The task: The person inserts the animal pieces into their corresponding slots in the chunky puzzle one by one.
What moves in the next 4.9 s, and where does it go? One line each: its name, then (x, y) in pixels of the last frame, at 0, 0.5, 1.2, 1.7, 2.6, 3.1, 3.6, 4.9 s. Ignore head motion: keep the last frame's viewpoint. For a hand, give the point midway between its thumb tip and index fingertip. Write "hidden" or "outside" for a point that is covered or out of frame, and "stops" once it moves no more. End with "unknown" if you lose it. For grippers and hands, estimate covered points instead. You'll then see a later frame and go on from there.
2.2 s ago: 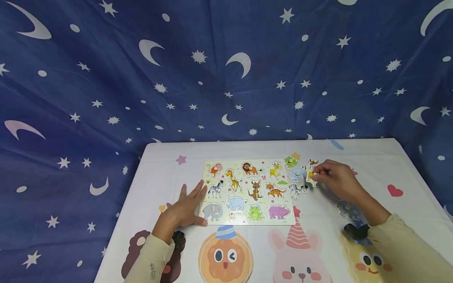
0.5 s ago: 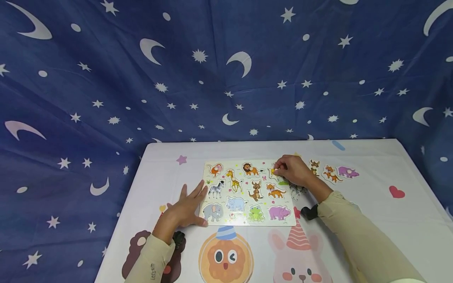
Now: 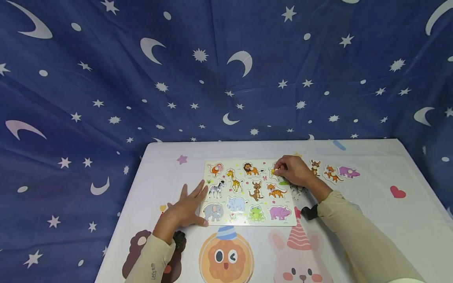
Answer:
right hand: (274, 172) (274, 172) (281, 171) (299, 166) (324, 171) (314, 180) (301, 186) (300, 190)

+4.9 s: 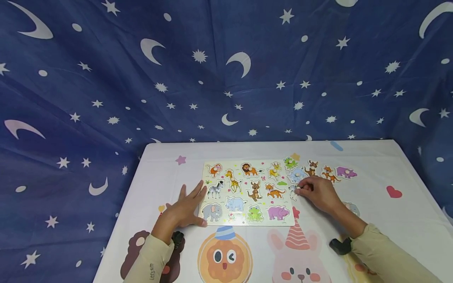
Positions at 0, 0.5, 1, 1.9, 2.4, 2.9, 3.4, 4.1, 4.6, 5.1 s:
zebra puzzle piece: (297, 191) (299, 194) (289, 194) (246, 192) (230, 192) (220, 192) (216, 192) stops
right hand: (298, 190) (302, 191) (291, 191) (246, 188) (231, 189) (221, 188) (217, 188) stops

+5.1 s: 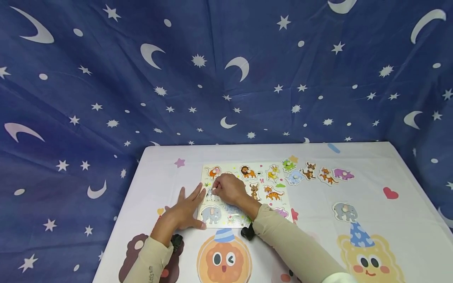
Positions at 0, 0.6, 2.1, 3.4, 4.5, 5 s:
brown kangaroo puzzle piece: (309, 171) (309, 171) (309, 171) (309, 171) (310, 170) (289, 173)
right hand: (213, 192) (218, 187) (304, 163) (310, 170) (312, 169) (290, 172)

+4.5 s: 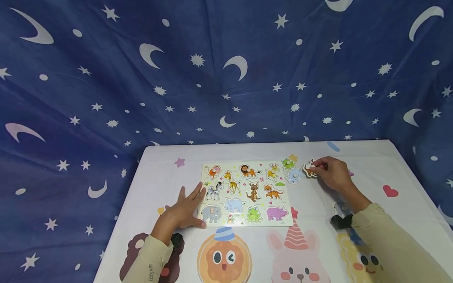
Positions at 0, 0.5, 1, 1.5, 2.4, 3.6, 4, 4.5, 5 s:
brown kangaroo puzzle piece: (309, 169) (289, 171) (268, 183) (257, 189) (252, 192) stops
right hand: (312, 168) (289, 171) (269, 180) (258, 187) (252, 192) (252, 193) (252, 193) (259, 193) (280, 184)

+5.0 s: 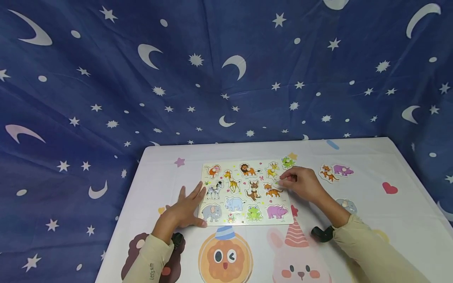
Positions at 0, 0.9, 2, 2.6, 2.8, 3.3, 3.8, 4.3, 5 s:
orange tiger puzzle piece: (328, 174) (328, 174) (328, 174) (328, 173) (328, 173) (328, 175) (321, 177) (311, 178) (294, 184)
right hand: (280, 182) (331, 182) (338, 183) (329, 174) (328, 174) (328, 176) (321, 178) (311, 179) (294, 184)

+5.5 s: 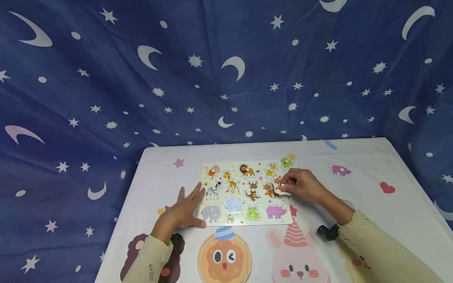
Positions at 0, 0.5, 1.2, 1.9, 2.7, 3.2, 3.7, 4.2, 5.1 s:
orange tiger puzzle piece: (281, 186) (273, 189) stops
right hand: (281, 188) (274, 190) (270, 192) (270, 192) (283, 183) (309, 175) (331, 179) (339, 197) (340, 205)

